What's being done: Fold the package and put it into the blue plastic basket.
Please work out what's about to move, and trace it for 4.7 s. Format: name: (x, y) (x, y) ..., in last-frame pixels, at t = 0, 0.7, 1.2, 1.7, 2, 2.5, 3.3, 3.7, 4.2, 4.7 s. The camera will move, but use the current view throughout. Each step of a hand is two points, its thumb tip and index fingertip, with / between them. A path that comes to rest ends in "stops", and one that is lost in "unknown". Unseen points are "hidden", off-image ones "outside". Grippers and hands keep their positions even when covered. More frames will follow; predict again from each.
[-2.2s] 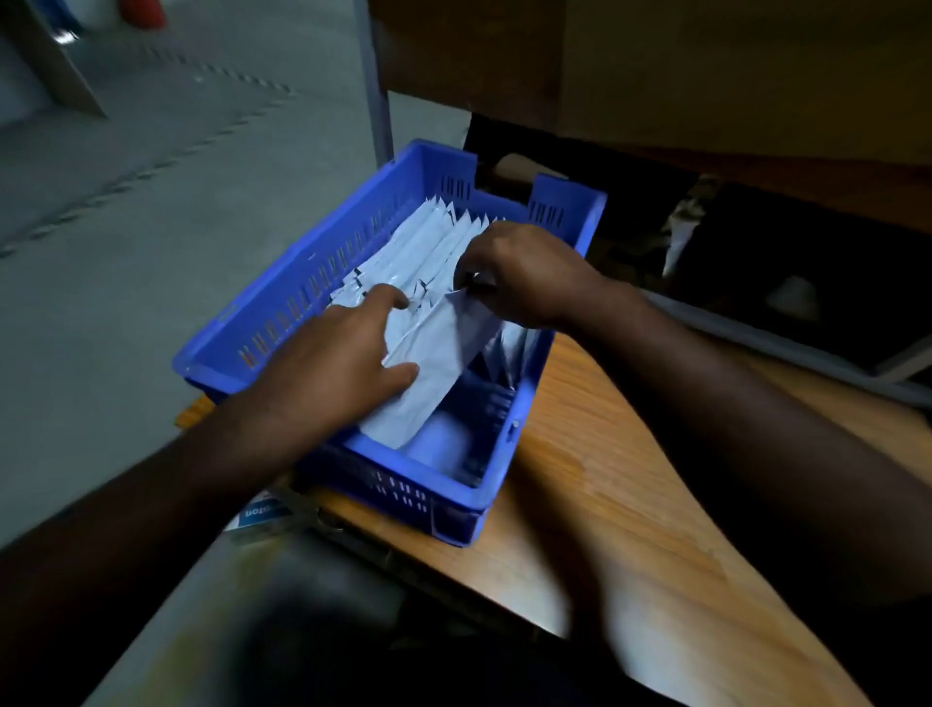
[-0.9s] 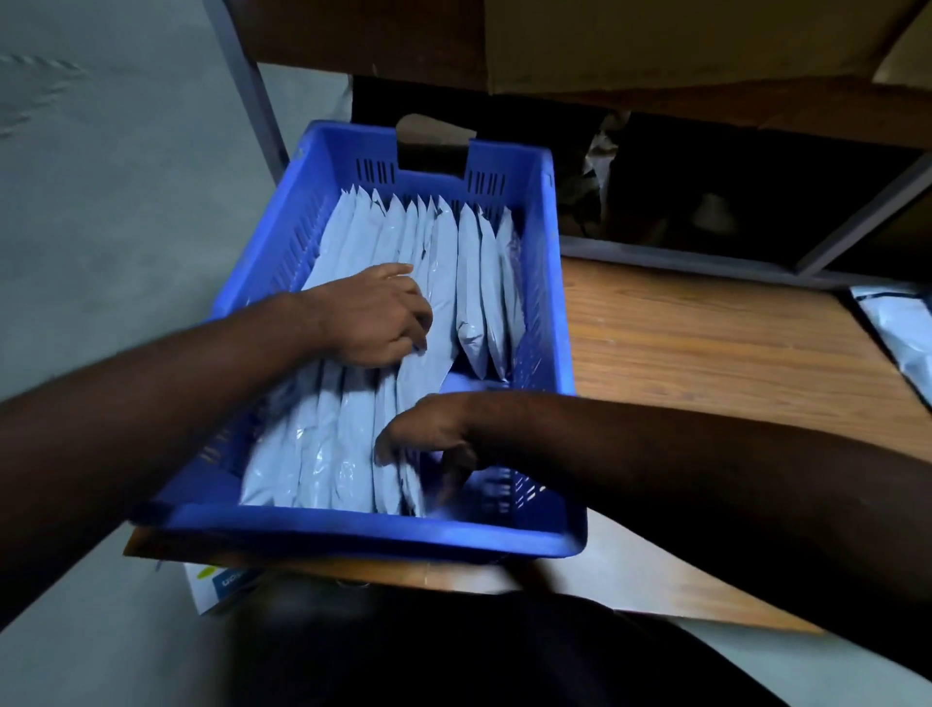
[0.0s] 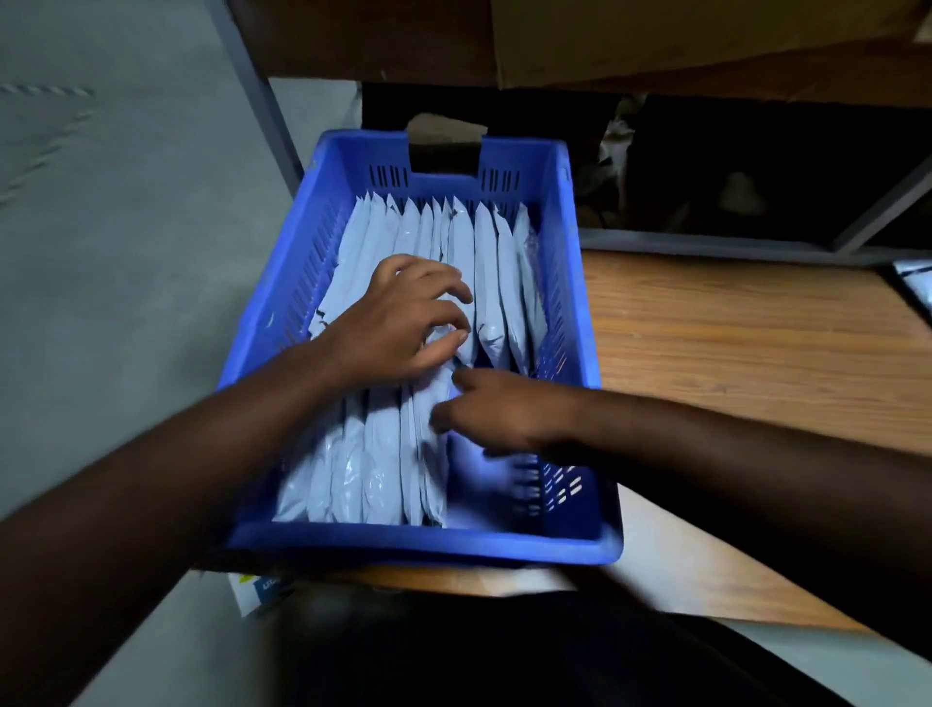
white plastic mailer package: (431, 434) (564, 357) hidden hidden hidden hidden hidden hidden hidden hidden
white plastic mailer package: (919, 283) (919, 283) outside (860, 375) (829, 382) (833, 383) (824, 383) (825, 380) (817, 385) (829, 383)
left hand: (461, 331)/(458, 332) (917, 295)/(915, 287) outside (878, 361)/(851, 338) (862, 370)/(814, 350) (873, 361)/(824, 332) (844, 365)/(815, 336) (858, 356)/(811, 332) (829, 363)/(802, 335) (832, 354)/(793, 324)
right hand: (433, 424)/(435, 420) outside outside (924, 426)/(887, 380) (897, 382)/(863, 352) (886, 362)/(863, 335) (864, 365)/(851, 334) (868, 356)/(838, 332) (831, 369)/(816, 338) (837, 358)/(806, 336)

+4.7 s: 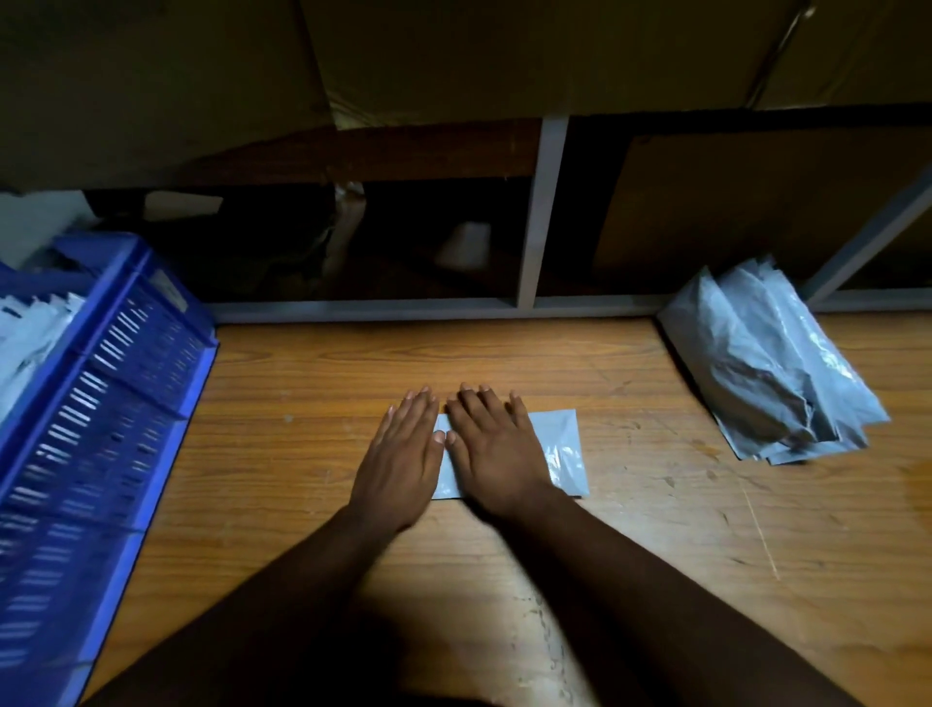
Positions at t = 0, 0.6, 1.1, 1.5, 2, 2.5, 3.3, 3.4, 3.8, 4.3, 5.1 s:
left hand: (437, 433)/(433, 395) (437, 440)/(432, 404) (491, 436)/(482, 400) (487, 437)/(481, 398) (480, 448)/(472, 415) (445, 428)/(442, 397) (422, 487)/(429, 476) (425, 499)/(429, 487) (470, 430)/(455, 390) (465, 434)/(462, 402) (482, 431)/(475, 392)
right hand: (453, 434)/(456, 405) (449, 442)/(448, 406) (507, 438)/(509, 401) (505, 438)/(508, 400) (495, 450)/(489, 416) (534, 440)/(536, 396) (570, 487)/(551, 470) (562, 503)/(549, 486) (483, 434)/(482, 403) (480, 439)/(480, 402) (513, 430)/(520, 395)

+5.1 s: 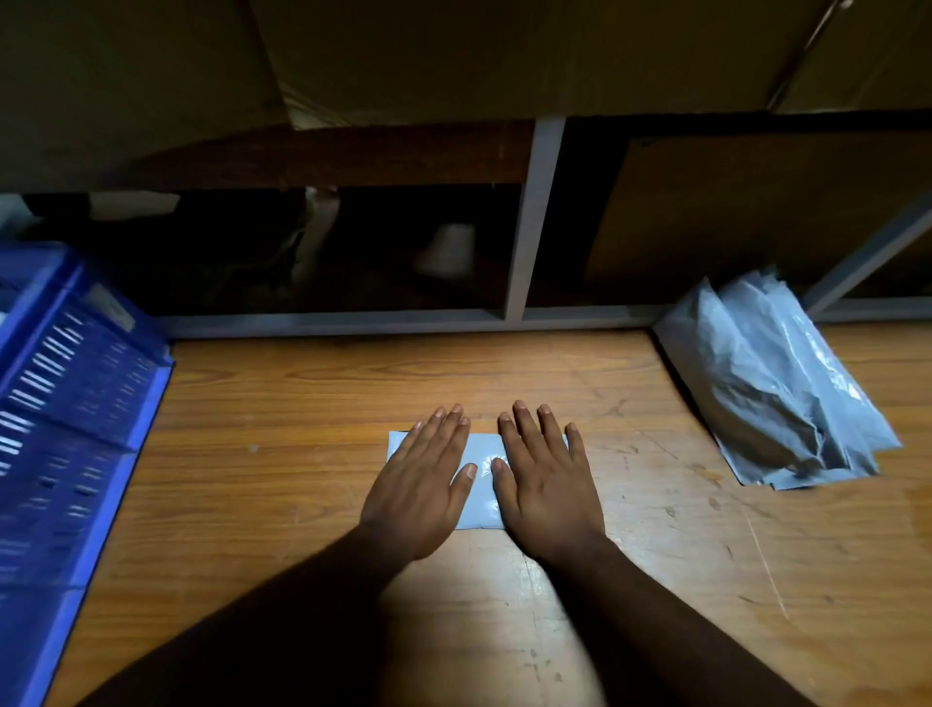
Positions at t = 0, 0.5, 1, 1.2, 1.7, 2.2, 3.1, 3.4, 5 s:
white plastic mailer package: (484, 480) (482, 480) (480, 476) (483, 478) (484, 474) (479, 471) (261, 416) outside outside
left hand: (469, 462)/(461, 416) (472, 466)/(461, 417) (453, 459)/(452, 417) (454, 457)/(454, 417) (465, 463)/(458, 418) (428, 491)/(417, 439) (62, 547)/(82, 475) outside outside
right hand: (503, 460)/(509, 418) (502, 462)/(507, 418) (470, 462)/(472, 421) (471, 461)/(472, 418) (510, 460)/(514, 421) (546, 479)/(557, 429) (263, 429)/(257, 409) outside outside

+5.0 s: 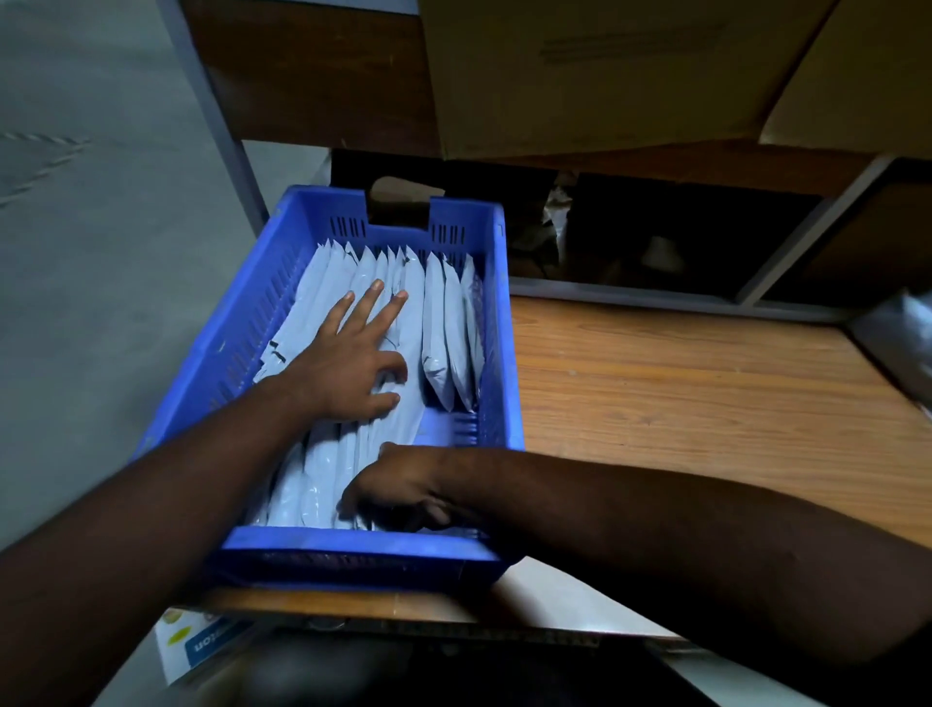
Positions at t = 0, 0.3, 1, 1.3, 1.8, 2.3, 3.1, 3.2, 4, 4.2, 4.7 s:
white plastic mailer package: (393, 430) (391, 434) (402, 458) (402, 458) hidden hidden hidden hidden hidden hidden hidden
white plastic mailer package: (900, 347) (900, 347) (900, 347) (900, 347) (900, 347) (901, 355) (730, 412) (720, 410) (721, 420) stops
left hand: (398, 397)/(402, 379) (406, 405)/(393, 374) (468, 324)/(474, 281) (645, 332)/(648, 301) (897, 365)/(901, 350) outside (775, 390)/(741, 373) (765, 384)/(735, 365) (744, 394)/(730, 371) (737, 397)/(722, 375) (751, 384)/(724, 367)
right hand: (347, 496)/(361, 491) (342, 517)/(356, 516) (542, 318)/(530, 301) (692, 338)/(682, 320) (927, 394)/(920, 381) (909, 380)/outside (817, 396)/(795, 379) (791, 403)/(773, 374) (760, 394)/(744, 371) (753, 397)/(738, 372) (764, 390)/(741, 370)

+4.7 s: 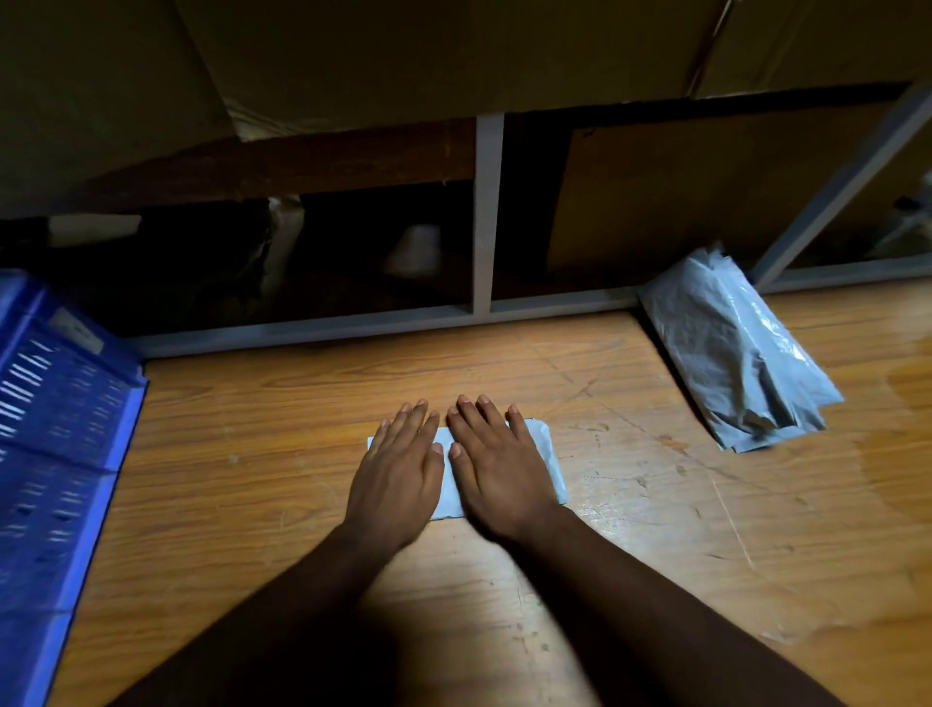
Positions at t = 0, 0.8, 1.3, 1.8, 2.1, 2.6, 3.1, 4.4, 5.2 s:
left hand: (434, 446)/(434, 412) (431, 457)/(415, 412) (423, 461)/(399, 414) (409, 454)/(405, 429) (386, 451)/(384, 433) (383, 516)/(386, 507) (431, 458)/(424, 418) (457, 445)/(446, 411) (448, 465)/(431, 423)
right hand: (457, 447)/(453, 413) (465, 457)/(472, 411) (494, 451)/(506, 401) (506, 443)/(512, 427) (516, 411)/(517, 412) (549, 486)/(533, 477) (442, 460)/(441, 427) (465, 454)/(462, 413) (499, 455)/(518, 403)

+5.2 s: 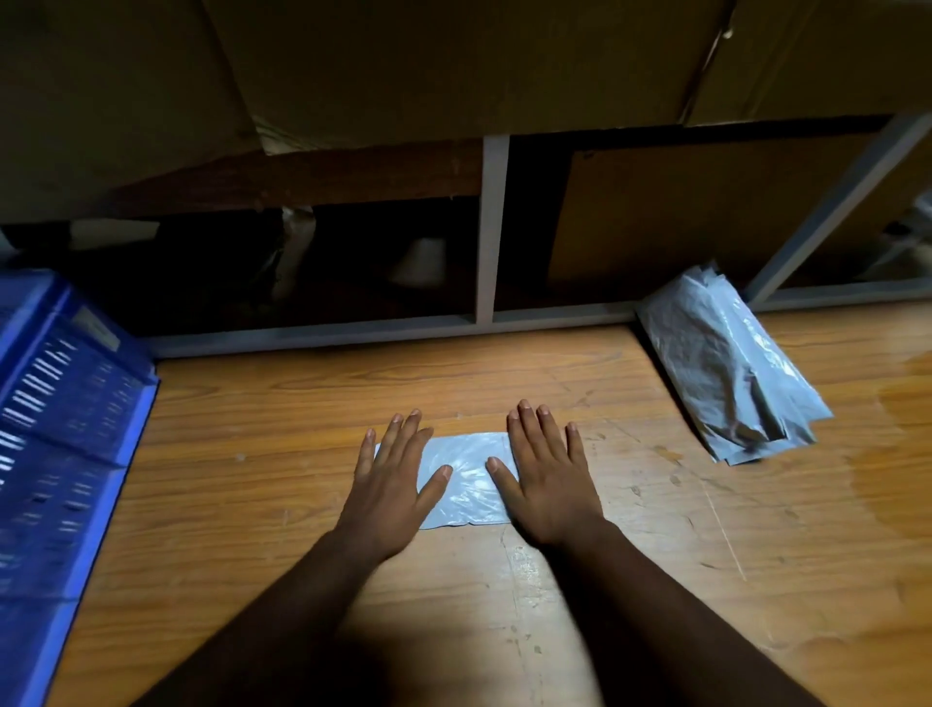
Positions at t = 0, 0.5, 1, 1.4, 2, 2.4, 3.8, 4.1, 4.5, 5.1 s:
white plastic mailer package: (467, 478) (312, 459) outside outside outside outside hidden hidden hidden hidden
white plastic mailer package: (727, 366) (727, 366) (727, 366) (727, 366) (727, 366) (727, 366) (727, 366) (727, 366) (699, 352) (484, 443)
left hand: (447, 467)/(432, 427) (281, 493)/(283, 456) outside outside outside outside (268, 507)/(304, 483) (524, 453)/(543, 421) (626, 414)/(642, 385) (435, 457)/(454, 432)
right hand: (497, 459)/(517, 410) (358, 435)/(347, 421) outside outside outside outside (302, 546)/(290, 532) (590, 479)/(588, 482) (705, 408)/(728, 383) (542, 484)/(532, 442)

